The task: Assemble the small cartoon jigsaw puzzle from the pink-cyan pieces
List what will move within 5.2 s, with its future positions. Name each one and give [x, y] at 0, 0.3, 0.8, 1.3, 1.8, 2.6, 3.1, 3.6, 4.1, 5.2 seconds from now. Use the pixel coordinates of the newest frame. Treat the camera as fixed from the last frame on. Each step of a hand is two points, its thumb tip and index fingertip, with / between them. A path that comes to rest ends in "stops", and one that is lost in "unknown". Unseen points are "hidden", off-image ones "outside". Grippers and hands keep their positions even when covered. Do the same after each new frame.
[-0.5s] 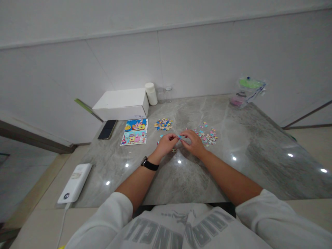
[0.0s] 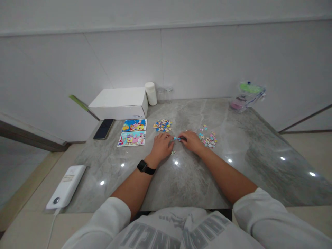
cyan jigsaw piece: hidden hidden hidden hidden hidden hidden hidden [202, 131] [196, 131] [170, 143]
left hand: [173, 143]/[174, 139] [174, 144]/[175, 140] [174, 145]/[175, 141] [174, 145]/[175, 141] [174, 144]/[175, 140] [150, 137]/[147, 128] [152, 137]/[148, 128] [153, 138]/[150, 129] [155, 139]/[156, 133] [167, 142]/[167, 145]
right hand: [181, 140]/[178, 139] [180, 139]/[177, 138] [179, 140]/[177, 140] [179, 141]/[177, 141] [181, 140]/[177, 140] [206, 137]/[205, 133] [207, 137]/[205, 134] [203, 136]/[202, 134] [195, 132]/[196, 131] [181, 140]/[178, 137]

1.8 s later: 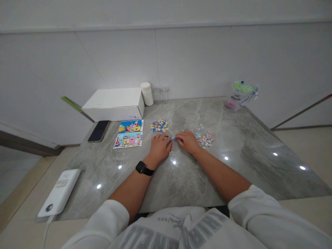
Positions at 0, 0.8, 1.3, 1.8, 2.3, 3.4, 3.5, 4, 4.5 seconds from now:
cyan jigsaw piece: hidden hidden hidden [199, 131] [192, 130] [167, 144] stops
left hand: [171, 144]/[173, 140] [147, 138]/[143, 129] [149, 138]/[144, 128] [150, 138]/[147, 130] [152, 139]/[153, 134] [164, 142]/[164, 146] [164, 142]/[164, 146] [164, 142]/[164, 146] [168, 143]/[168, 142]
right hand: [178, 140]/[174, 140] [202, 136]/[201, 133] [204, 136]/[201, 133] [199, 135]/[199, 134] [192, 132]/[193, 130] [178, 140]/[175, 137] [181, 137]/[179, 134] [181, 139]/[177, 136] [181, 140]/[177, 137]

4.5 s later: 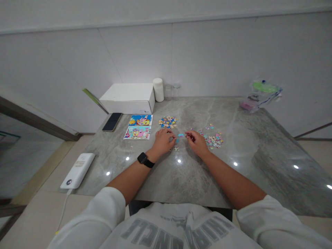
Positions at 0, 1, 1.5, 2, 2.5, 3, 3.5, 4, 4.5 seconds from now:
left hand: [176, 139]/[175, 139] [176, 137]/[174, 135] [173, 134]/[172, 135] [164, 138]/[168, 137] [159, 137]/[161, 134] [166, 141]/[168, 138] [174, 148]/[177, 140] [166, 140]/[169, 135] [163, 138]/[164, 135]

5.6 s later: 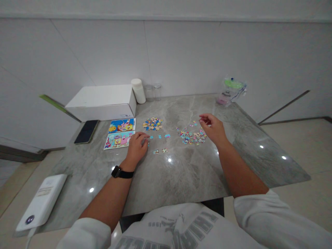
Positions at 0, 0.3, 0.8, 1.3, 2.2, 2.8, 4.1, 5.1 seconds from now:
cyan jigsaw piece: hidden hidden hidden hidden hidden [183, 136] [159, 142] [152, 138]
left hand: [147, 140]/[150, 138] [148, 140]/[151, 138] [149, 140]/[151, 138] [149, 140]/[152, 138] [138, 137]/[142, 133] [139, 137]/[142, 132] [157, 145]/[159, 140] [147, 140]/[147, 136]
right hand: [200, 122]/[199, 118] [187, 135]/[185, 134] [190, 136]/[184, 134] [192, 136]/[186, 135] [185, 139]/[180, 137] [185, 139]/[182, 137] [160, 141]/[160, 142] [160, 143]/[156, 141]

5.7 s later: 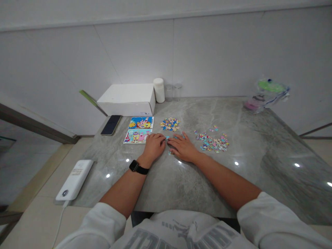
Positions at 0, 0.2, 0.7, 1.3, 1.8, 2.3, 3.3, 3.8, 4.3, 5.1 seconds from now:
light cyan jigsaw piece: hidden hidden hidden hidden hidden hidden hidden [206, 137] [192, 132] [174, 141]
left hand: [164, 141]/[167, 140] [165, 142]/[167, 140] [161, 141]/[167, 139] [161, 140]/[167, 135] [161, 140]/[167, 134] [162, 139]/[167, 135] [164, 139]/[169, 136] [163, 139]/[168, 136] [163, 139]/[169, 137] [171, 141]/[171, 143]
right hand: [170, 150]/[166, 144] [171, 150]/[167, 144] [172, 150]/[167, 143] [174, 146]/[170, 140] [211, 135]/[206, 134] [209, 140]/[201, 136] [203, 140]/[201, 138] [205, 141]/[203, 139] [193, 135]/[191, 132] [175, 142]/[175, 139]

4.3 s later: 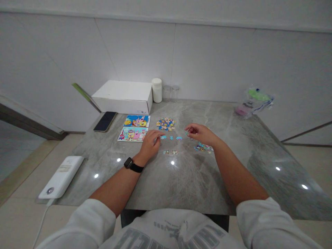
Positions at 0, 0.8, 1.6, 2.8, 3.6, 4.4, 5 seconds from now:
light cyan jigsaw piece: [187, 133] [169, 140] [167, 142] [165, 137] [165, 138] stops
left hand: [159, 138]/[164, 136] [167, 140]/[167, 142] [165, 141]/[165, 144] [156, 139]/[160, 132] [157, 136]/[157, 137] [157, 136]/[156, 138] [155, 141]/[161, 139]
right hand: [188, 135]/[186, 132] [171, 141]/[170, 139] [171, 144]/[168, 142] [172, 135]/[168, 133] [171, 139]/[165, 137] [170, 142]/[162, 141] [170, 143]/[162, 141]

